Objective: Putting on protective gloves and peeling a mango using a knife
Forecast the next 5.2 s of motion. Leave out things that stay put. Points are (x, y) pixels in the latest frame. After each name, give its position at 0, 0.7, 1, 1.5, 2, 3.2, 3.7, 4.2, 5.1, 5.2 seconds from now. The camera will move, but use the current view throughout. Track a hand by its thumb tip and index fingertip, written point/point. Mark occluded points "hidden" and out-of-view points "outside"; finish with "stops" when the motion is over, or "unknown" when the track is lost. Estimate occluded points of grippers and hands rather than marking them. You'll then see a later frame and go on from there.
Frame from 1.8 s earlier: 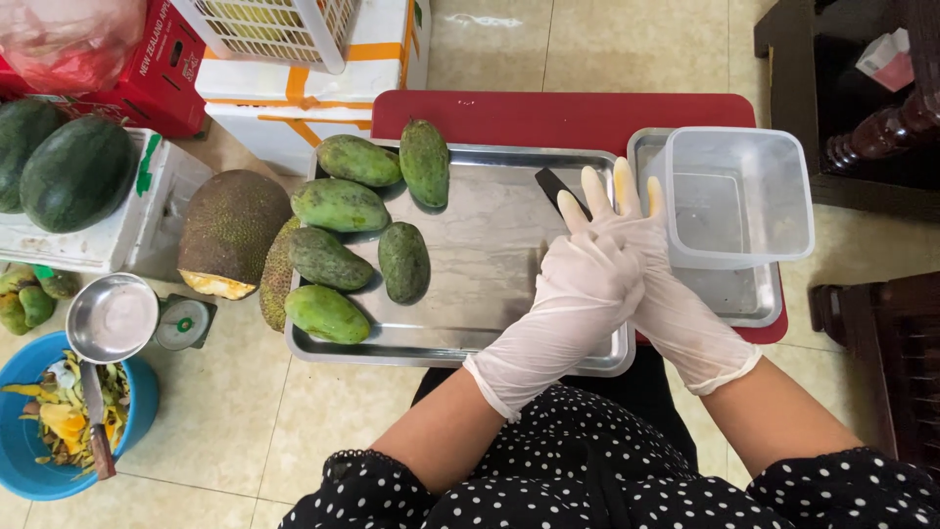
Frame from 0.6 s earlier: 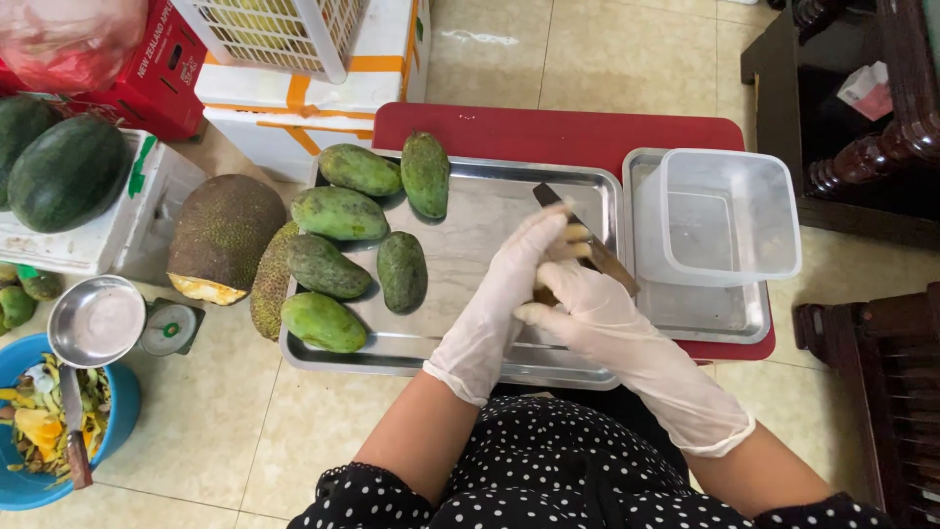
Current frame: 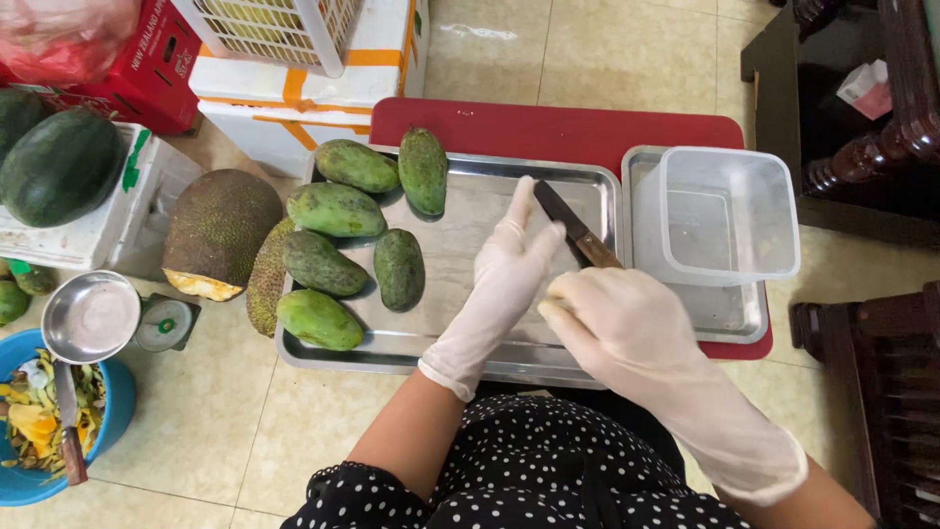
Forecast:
wooden-handled knife with dark blade: (580, 235) (580, 235) (580, 235) (580, 235) (574, 233) (561, 227) (560, 229) (564, 225) (566, 247) (568, 250)
dark green mango: (398, 269) (398, 269) (398, 269) (398, 269) (398, 269) (398, 269) (398, 269) (398, 269) (417, 248) (418, 247)
left hand: (558, 232)/(535, 175) (540, 271)/(563, 219) (539, 229)/(579, 202) (527, 298)/(520, 251) (422, 265)/(371, 227) unknown
right hand: (546, 309)/(551, 294) (521, 317)/(512, 322) (513, 318)/(493, 315) (535, 325)/(513, 290) (575, 259)/(591, 204) (567, 269)/(577, 219) (571, 270)/(577, 221) (570, 258)/(579, 209) (571, 224)/(536, 257) (569, 233)/(538, 258)

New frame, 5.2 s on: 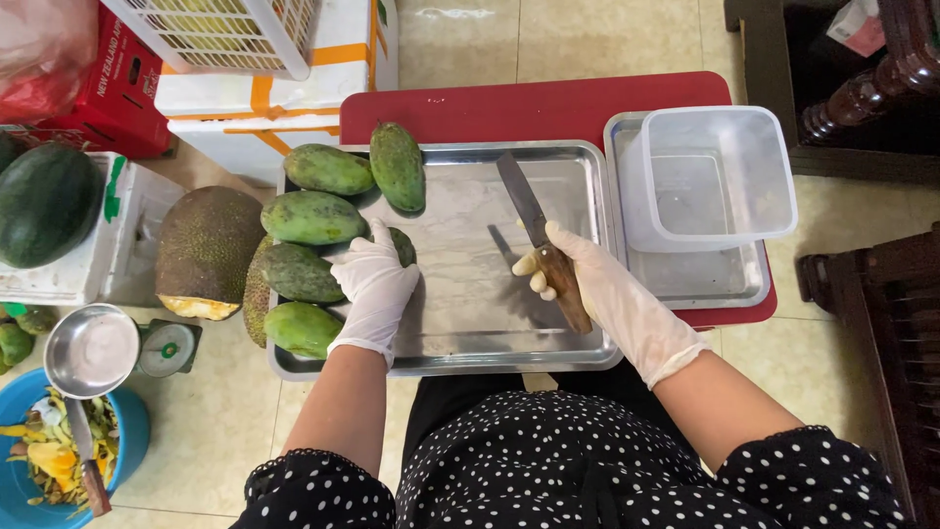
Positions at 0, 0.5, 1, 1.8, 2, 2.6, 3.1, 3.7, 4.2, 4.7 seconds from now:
wooden-handled knife with dark blade: (543, 242) (551, 238) (545, 246) (541, 245) (530, 228) (514, 217) (549, 267) (496, 189) (550, 233) (545, 277)
dark green mango: (399, 250) (452, 217) (500, 208) (495, 214) (499, 218) (487, 227) (523, 247) (490, 247) (503, 243) (490, 233)
left hand: (412, 267)/(373, 223) (472, 250)/(422, 174) (536, 241)/(510, 183) (540, 245)/(511, 201) (532, 244)/(504, 203) (518, 253)/(489, 203) (539, 282)/(521, 208) (473, 209)/(512, 218) (494, 207)/(515, 214) (476, 207)/(502, 221)
right hand: (550, 219)/(522, 249) (543, 237)/(543, 202) (540, 259)/(546, 206) (531, 257)/(537, 215) (517, 239)/(523, 202) (517, 227)/(509, 206) (536, 221)/(521, 242) (505, 233)/(507, 190) (554, 262)/(559, 194) (535, 304)/(534, 230)

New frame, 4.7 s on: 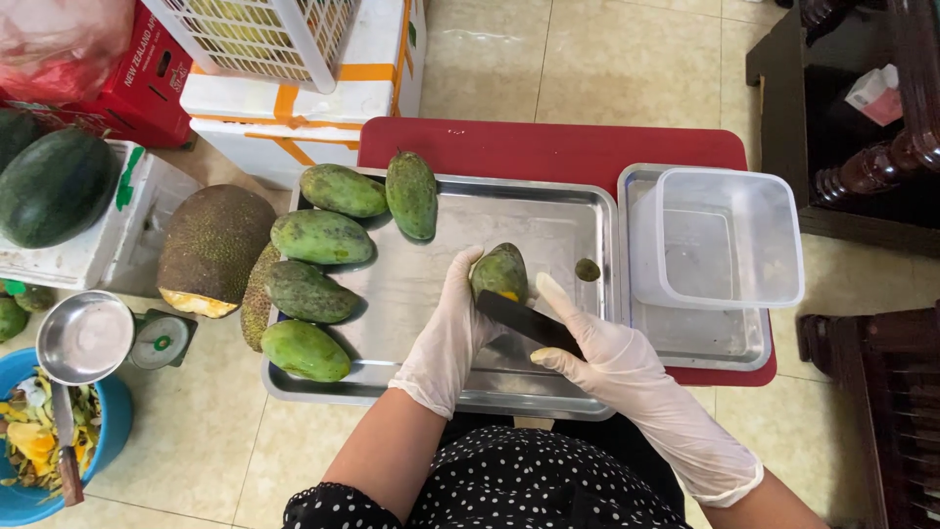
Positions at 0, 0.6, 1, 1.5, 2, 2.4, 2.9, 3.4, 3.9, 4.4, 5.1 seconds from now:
wooden-handled knife with dark blade: (552, 334) (535, 321) (520, 296) (532, 299) (531, 296) (536, 291) (537, 284) (522, 261) (536, 266) (562, 263) (528, 325)
dark green mango: (499, 276) (497, 282) (503, 286) (496, 282) (486, 277) (483, 277) (484, 284) (495, 302) (494, 298) (479, 288) (476, 273)
left hand: (488, 248)/(513, 262) (502, 242)/(518, 265) (502, 247)/(518, 262) (487, 247)/(498, 256) (485, 245)/(496, 252) (482, 248)/(493, 251) (485, 249)/(496, 256) (502, 265)/(508, 276) (495, 266)/(505, 270) (469, 256)/(484, 263) (466, 244)/(482, 259)
right hand: (538, 357)/(544, 281) (520, 340)/(522, 271) (506, 316)/(513, 257) (508, 305)/(516, 247) (515, 307)/(523, 250) (519, 302)/(527, 248) (520, 296)/(533, 244) (516, 269)/(521, 237) (533, 273)/(535, 245) (553, 278)/(549, 223) (522, 344)/(521, 282)

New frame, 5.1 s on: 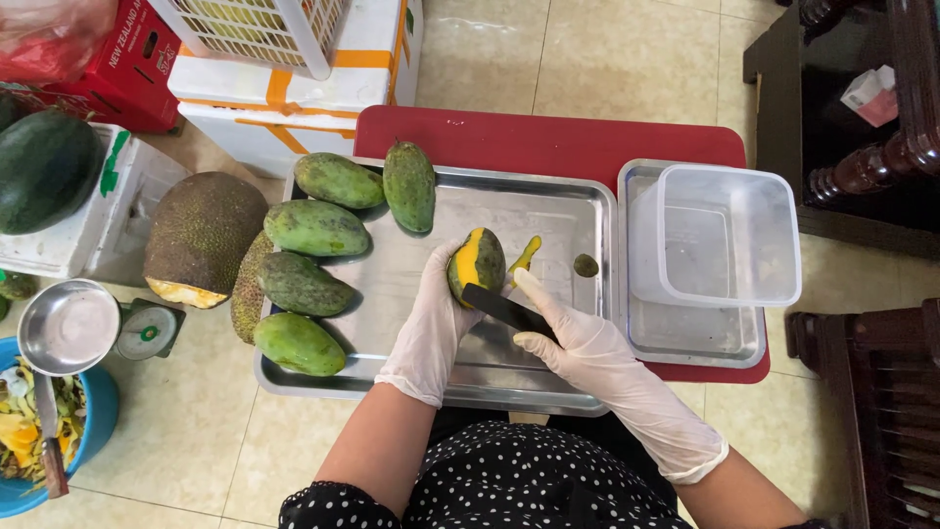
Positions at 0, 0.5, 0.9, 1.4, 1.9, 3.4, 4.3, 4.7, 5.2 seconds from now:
wooden-handled knife with dark blade: (529, 320) (522, 301) (516, 292) (524, 287) (519, 256) (576, 329) (519, 329) (513, 312) (522, 303)
dark green mango: (476, 267) (485, 275) (483, 277) (483, 284) (487, 292) (486, 290) (465, 274) (473, 272) (478, 278)
left hand: (467, 238)/(482, 253) (477, 240)/(486, 251) (470, 242)/(477, 250) (478, 245)/(486, 252) (491, 257)/(500, 259) (471, 269)/(489, 270) (451, 255)/(469, 259) (456, 249)/(469, 254) (462, 251)/(474, 256)
right hand: (523, 339)/(522, 277) (510, 315)/(512, 258) (505, 305)/(506, 254) (512, 294)/(516, 249) (519, 263)/(514, 238) (597, 330)/(561, 290) (513, 349)/(510, 274) (506, 331)/(510, 259) (516, 320)/(522, 256)

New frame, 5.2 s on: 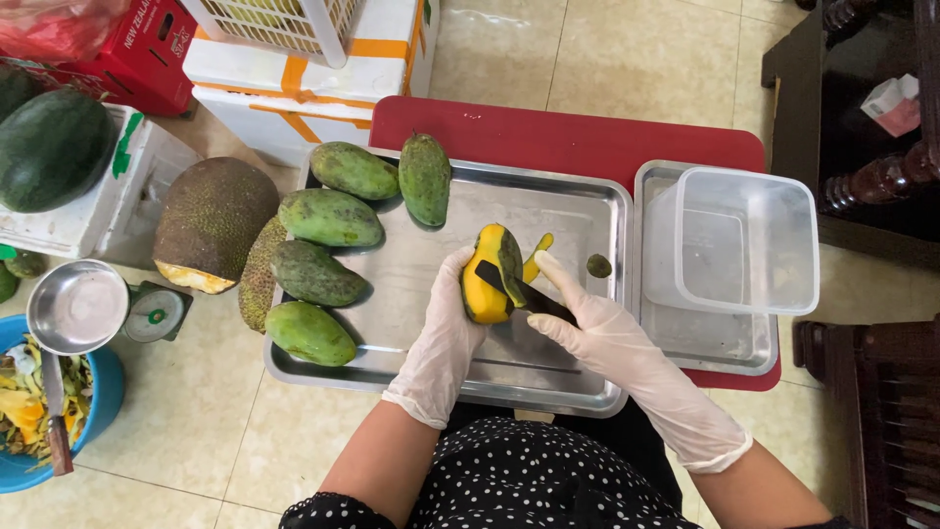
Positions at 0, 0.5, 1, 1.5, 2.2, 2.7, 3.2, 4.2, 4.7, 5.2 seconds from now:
wooden-handled knife with dark blade: (538, 301) (541, 291) (543, 280) (545, 286) (563, 323) (586, 375) (532, 329) (534, 311) (536, 294) (537, 283)
dark green mango: (492, 275) (491, 274) (495, 278) (485, 294) (492, 315) (466, 267) (472, 266) (470, 260) (482, 259) (482, 261)
left hand: (478, 247)/(489, 252) (478, 246)/(491, 245) (486, 250)/(497, 247) (480, 267)/(496, 272) (497, 288)/(515, 297) (449, 245)/(469, 250) (459, 242)/(480, 248) (452, 238)/(464, 244) (461, 239)/(472, 245) (464, 238)/(477, 242)
right hand: (531, 318)/(539, 254) (533, 303)/(542, 247) (533, 288)/(542, 244) (536, 292)/(533, 252) (546, 294)/(534, 278) (546, 336)/(546, 284) (518, 345)/(524, 273) (529, 325)/(529, 262) (527, 307)/(533, 254) (524, 289)/(528, 246)

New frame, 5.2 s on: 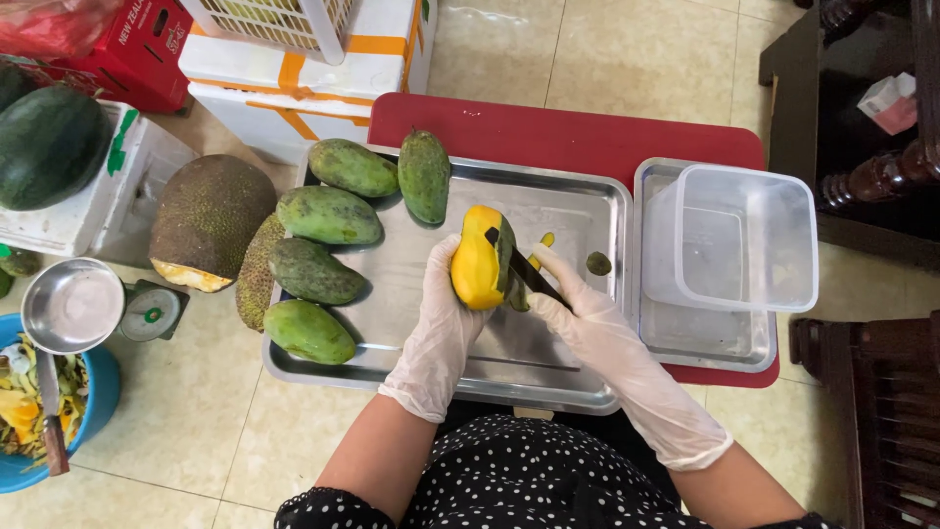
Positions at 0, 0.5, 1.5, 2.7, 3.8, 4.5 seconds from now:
wooden-handled knife with dark blade: (538, 281) (545, 278) (554, 289) (545, 287) (522, 313) (530, 301)
dark green mango: (482, 259) (487, 265) (487, 281) (476, 278) (487, 268) (486, 261)
left hand: (464, 236)/(477, 240) (475, 240)/(490, 243) (489, 250)/(512, 260) (468, 256)/(477, 261) (479, 240)/(491, 245) (472, 238)/(468, 230)
right hand: (526, 287)/(528, 244) (538, 288)/(541, 247) (548, 287)/(545, 242) (550, 322)/(547, 248) (526, 336)/(526, 266) (530, 323)/(537, 263)

